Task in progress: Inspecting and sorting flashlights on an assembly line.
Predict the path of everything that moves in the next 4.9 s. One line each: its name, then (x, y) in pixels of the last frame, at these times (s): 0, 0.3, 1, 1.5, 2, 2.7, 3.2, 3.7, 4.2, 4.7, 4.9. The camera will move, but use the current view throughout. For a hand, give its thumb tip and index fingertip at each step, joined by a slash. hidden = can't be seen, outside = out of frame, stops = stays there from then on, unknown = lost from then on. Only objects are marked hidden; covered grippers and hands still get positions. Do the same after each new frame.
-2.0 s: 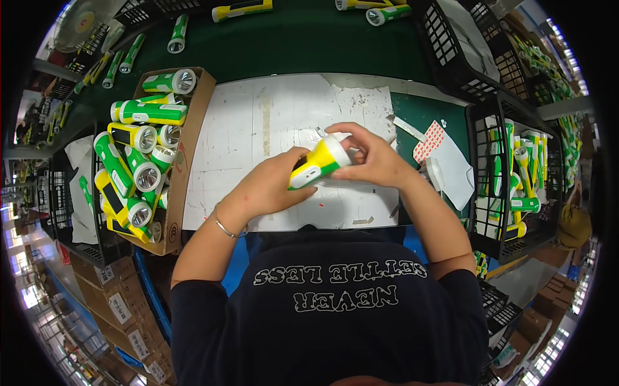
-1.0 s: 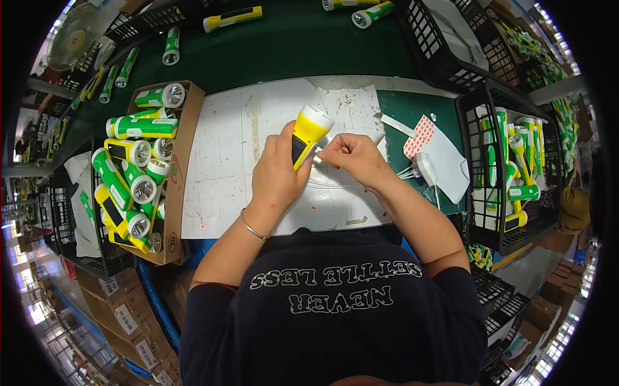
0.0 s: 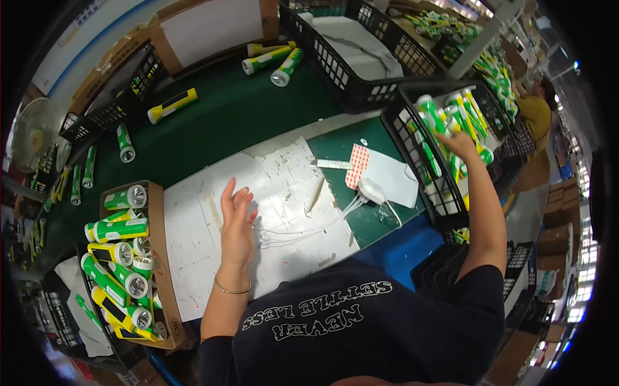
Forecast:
green and yellow flashlight: (287, 67) (287, 67) (261, 153) (260, 213) (266, 212) (288, 238) (294, 229) (271, 216) (256, 217) (262, 220) (269, 223)
left hand: (239, 202)/(233, 182) (243, 198)/(237, 181) (260, 180)/(230, 147) (246, 195)/(262, 196) (252, 195)/(267, 196) (287, 199)/(285, 192) (281, 205)/(296, 201) (263, 201)/(270, 199) (225, 200)/(249, 196) (258, 208)/(259, 201) (276, 216)/(265, 202)
right hand: (435, 134)/(453, 144) (375, 76)/(382, 59) (279, 144)/(260, 128) (296, 205)/(292, 195) (286, 232)/(290, 226) (287, 276)/(287, 277) (289, 259)/(286, 264) (301, 233)/(305, 233) (302, 281)/(310, 274) (282, 208)/(305, 212) (285, 200)/(290, 188)

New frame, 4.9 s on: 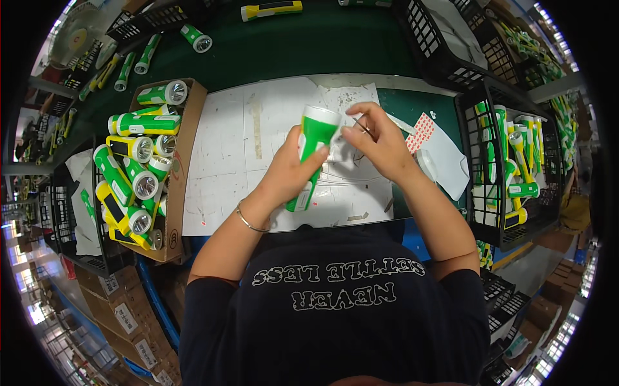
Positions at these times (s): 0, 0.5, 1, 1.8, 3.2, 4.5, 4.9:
green and yellow flashlight: (311, 157) (312, 157) (295, 140) (307, 133) hidden hidden hidden
green and yellow flashlight: (366, 2) (366, 2) (366, 2) hidden outside (336, 36) (331, 105)
white multi-head charging cable: (356, 178) (356, 178) (366, 176) (361, 161) (355, 181) stops
left hand: (327, 150)/(319, 132) (285, 186)/(283, 161) (302, 168)/(285, 135) (305, 163)/(291, 126) (278, 116)/(292, 105) (297, 92)/(306, 87) (319, 90)/(341, 95)
right hand: (344, 136)/(351, 127) (347, 162)/(337, 121) (304, 164)/(309, 152) (324, 145)/(332, 143) (376, 10)/outside (340, 30)/(344, 28) (357, 93)/(357, 91)

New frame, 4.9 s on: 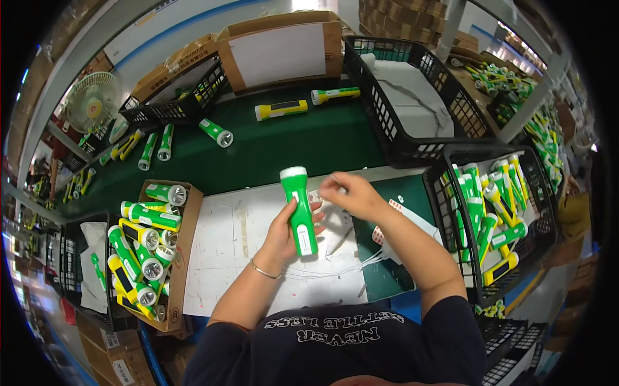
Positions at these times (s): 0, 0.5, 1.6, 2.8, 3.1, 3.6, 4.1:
green and yellow flashlight: (300, 211) (291, 252) (277, 253) (272, 257) (275, 252) (295, 246) (295, 239)
white multi-head charging cable: (339, 271) (339, 271) (339, 271) (339, 271) (338, 271) (326, 267) (327, 265)
left hand: (289, 198)/(310, 199) (282, 232)/(299, 239) (256, 235)/(283, 236) (273, 279)/(274, 247) (253, 287)/(268, 238) (292, 280)/(282, 236) (280, 270)/(275, 231)
right hand: (319, 199)/(322, 195) (330, 277)/(325, 279) (297, 310)/(307, 306) (293, 263)/(293, 247) (292, 267)/(295, 261) (302, 258)/(303, 261) (301, 254)/(307, 263)

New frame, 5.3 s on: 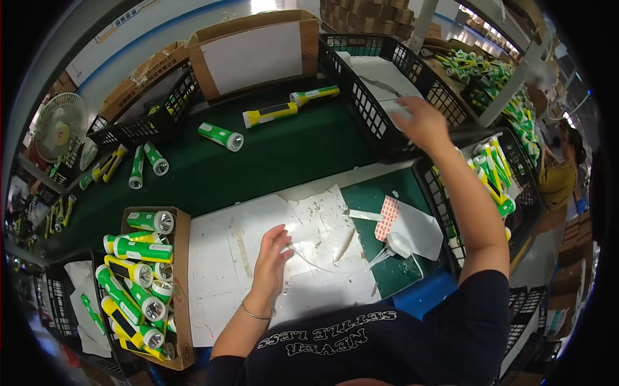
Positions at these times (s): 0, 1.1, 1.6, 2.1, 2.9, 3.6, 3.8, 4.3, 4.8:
green and yellow flashlight: (314, 95) (293, 262) (295, 271) (299, 272) (296, 272) (303, 277) (303, 279) (276, 253) (288, 249)
left hand: (276, 246)/(281, 228) (281, 258)/(303, 253) (284, 251)/(302, 255) (292, 253)/(301, 254) (286, 257)/(294, 252) (278, 305)/(271, 289) (286, 309)/(278, 292) (290, 278)/(268, 259) (299, 275)/(276, 255)
right hand: (396, 117)/(401, 103) (304, 240)/(293, 230) (331, 268)/(322, 262) (327, 283)/(327, 280) (308, 303)/(327, 297) (336, 282)/(319, 246) (334, 283)/(314, 247) (302, 255)/(306, 250) (310, 260)/(309, 252)

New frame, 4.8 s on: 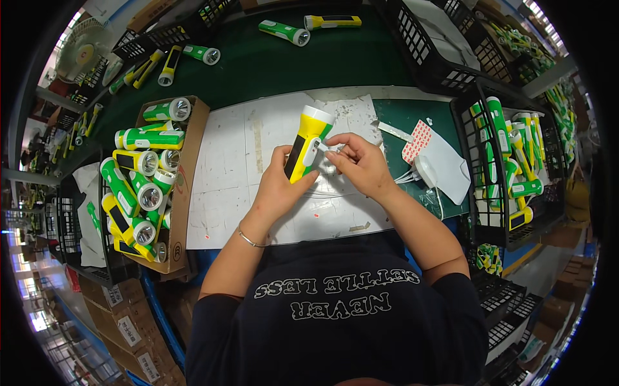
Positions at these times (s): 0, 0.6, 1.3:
green and yellow flashlight: (307, 145) (314, 148) (388, 128)
left hand: (314, 176)/(292, 152) (305, 175)/(292, 147) (294, 150)/(303, 118)
right hand: (329, 157)/(329, 150) (329, 162)/(335, 164) (398, 165)/(408, 136)

